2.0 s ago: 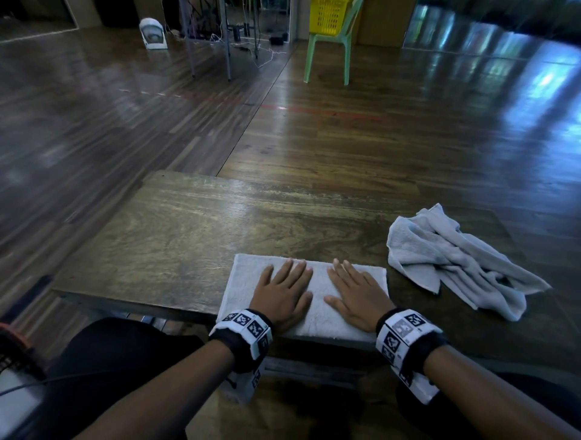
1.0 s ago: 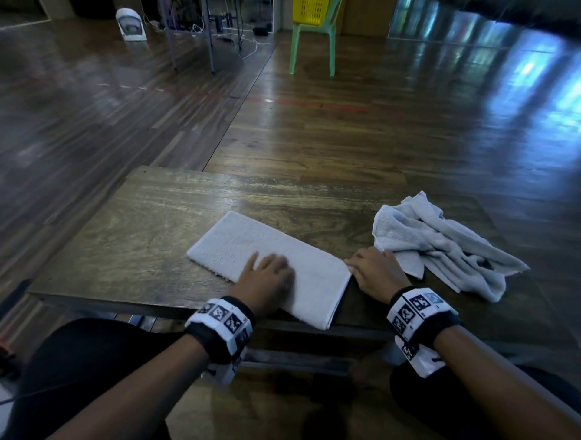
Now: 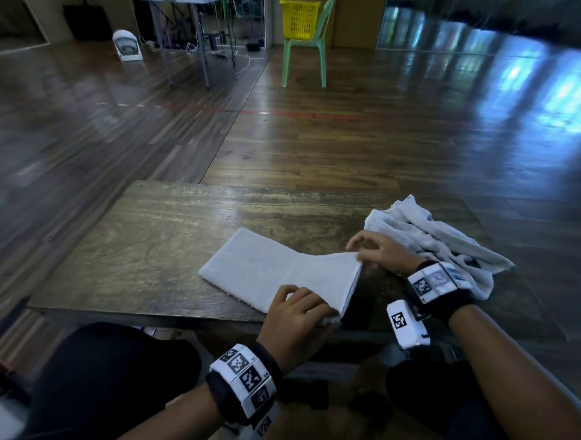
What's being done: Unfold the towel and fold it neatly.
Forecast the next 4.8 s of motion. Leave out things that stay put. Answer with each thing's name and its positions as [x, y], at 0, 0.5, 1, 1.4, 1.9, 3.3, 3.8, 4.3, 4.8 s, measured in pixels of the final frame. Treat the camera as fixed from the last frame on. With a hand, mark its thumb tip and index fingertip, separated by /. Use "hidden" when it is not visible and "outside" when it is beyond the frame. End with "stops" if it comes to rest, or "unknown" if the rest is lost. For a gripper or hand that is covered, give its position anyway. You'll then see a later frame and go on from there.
white towel with checkered stripe: [281, 273] [279, 275] [269, 271] [268, 275] [294, 288] [303, 293] stops
left hand: [339, 320]/[334, 317] [282, 289]/[277, 287] [224, 264]/[221, 271] [224, 265]/[221, 268] [248, 263]/[250, 265] [280, 255]/[278, 254] [293, 288]/[290, 289] [295, 279]/[284, 254] [259, 263]/[256, 258]
right hand: [356, 257]/[350, 253] [329, 242]/[323, 234] [265, 225]/[267, 230] [264, 231]/[271, 235] [298, 248]/[297, 245] [321, 255]/[319, 257] [311, 268]/[307, 256] [309, 273]/[313, 250] [336, 257]/[335, 256]

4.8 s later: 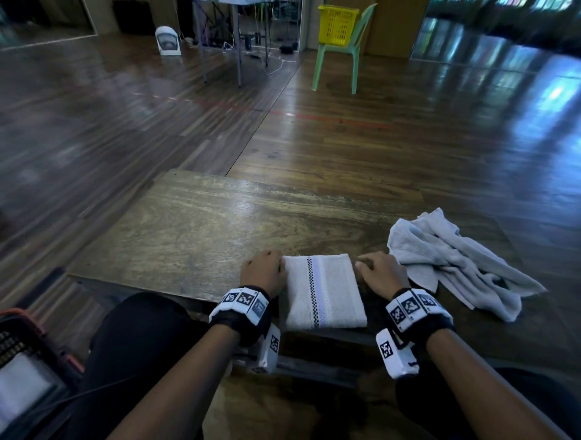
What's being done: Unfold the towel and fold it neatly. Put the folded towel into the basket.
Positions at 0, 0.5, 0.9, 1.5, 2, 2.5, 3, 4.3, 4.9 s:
white towel with checkered stripe: [322, 291] [321, 291] [319, 293] [318, 275] [178, 252] outside outside outside [3, 397]
left hand: [283, 259]/[280, 254] [289, 285]/[273, 292] [289, 283]/[282, 289] [274, 263]/[278, 261] [93, 249]/[94, 241] outside outside outside outside
right hand: [359, 261]/[358, 260] [346, 286]/[361, 292] [346, 286]/[347, 287] [363, 265]/[356, 271] [229, 214]/[228, 225] outside outside outside/[1, 345] [4, 387]/[7, 362]

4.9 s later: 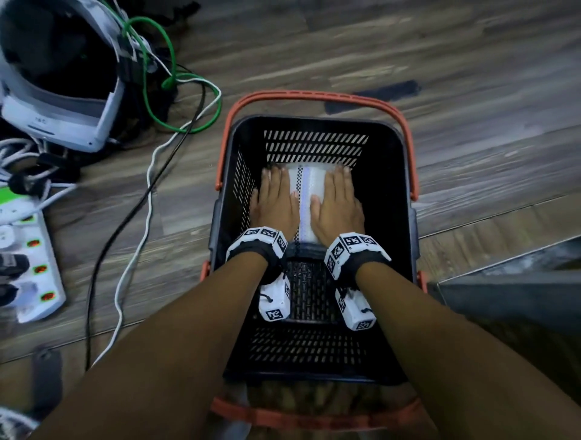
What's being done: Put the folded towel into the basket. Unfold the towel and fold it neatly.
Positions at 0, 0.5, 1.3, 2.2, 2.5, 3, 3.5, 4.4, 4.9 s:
white towel with checkered stripe: [306, 203] [317, 229] hidden hidden hidden hidden hidden hidden hidden
left hand: [292, 191]/[281, 166] [295, 218]/[261, 224] unknown
right hand: [316, 196]/[333, 169] [384, 264]/[410, 265] unknown

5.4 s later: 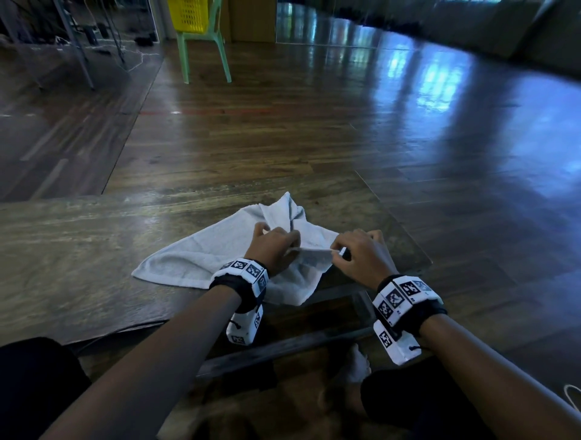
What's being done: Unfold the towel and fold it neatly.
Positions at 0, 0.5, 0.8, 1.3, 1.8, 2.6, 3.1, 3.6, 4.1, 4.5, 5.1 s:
white towel with checkered stripe: [254, 249] [275, 262] [267, 254] [223, 124] outside [164, 68] [147, 16] [169, 125] [209, 244] [212, 249] [219, 273]
left hand: [297, 246]/[297, 244] [230, 230]/[233, 234] [214, 198]/[211, 202] outside unknown
right hand: [333, 251]/[335, 253] [376, 239]/[378, 242] [374, 220]/[378, 223] outside unknown

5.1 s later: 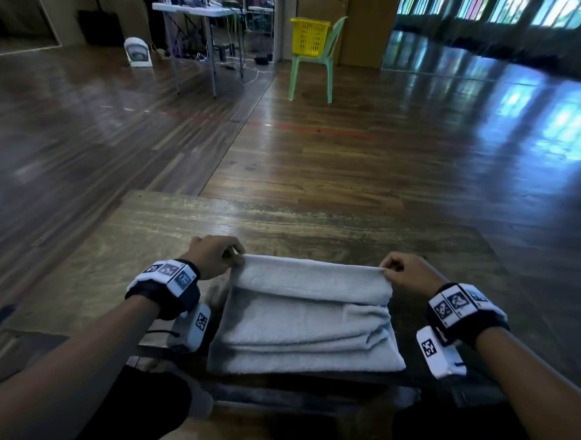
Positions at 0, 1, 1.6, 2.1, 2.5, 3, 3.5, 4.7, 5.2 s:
white towel with checkered stripe: [309, 316] [307, 318] [308, 318] [308, 319] [308, 311] [306, 292] [326, 278] [327, 205] [310, 301]
left hand: [241, 257]/[242, 257] [246, 253]/[247, 254] [244, 259]/[246, 260] [252, 261]/[248, 258] [243, 247]/[244, 244] [222, 233]/[222, 231] [208, 182]/[209, 178] [219, 182]/[223, 179] [225, 334]/[222, 325]
right hand: [385, 273]/[380, 275] [372, 268]/[370, 268] [374, 273]/[370, 271] [375, 271]/[372, 267] [377, 259]/[373, 255] [408, 252]/[401, 250] [480, 228]/[488, 226] [463, 204]/[454, 201] [404, 341]/[396, 339]

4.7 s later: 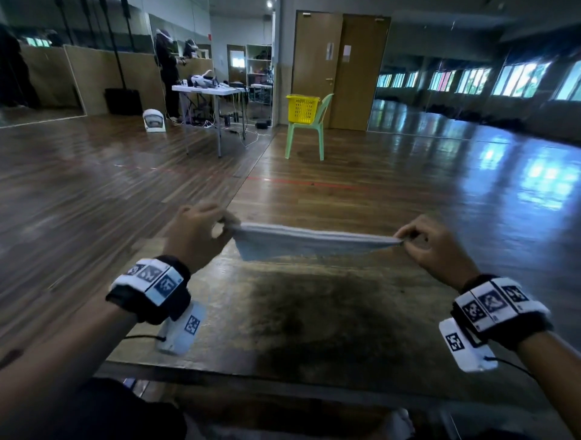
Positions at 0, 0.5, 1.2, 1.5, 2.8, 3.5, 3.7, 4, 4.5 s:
white towel with checkered stripe: [309, 242] [301, 325] [303, 305] [303, 305] [300, 264] [302, 299] stops
left hand: [233, 227]/[236, 225] [230, 353]/[228, 346] [247, 277]/[246, 276] [250, 277]/[248, 276] [238, 274]/[242, 266] [247, 309]/[252, 309] [244, 308]/[248, 309] [240, 303]/[243, 304] [293, 325]/[299, 314]
right hand: [404, 240]/[398, 238] [381, 360]/[373, 356] [358, 290]/[355, 287] [353, 284]/[351, 282] [363, 280]/[360, 274] [360, 326]/[352, 322] [362, 326]/[354, 326] [367, 320]/[359, 323] [335, 325]/[330, 321]

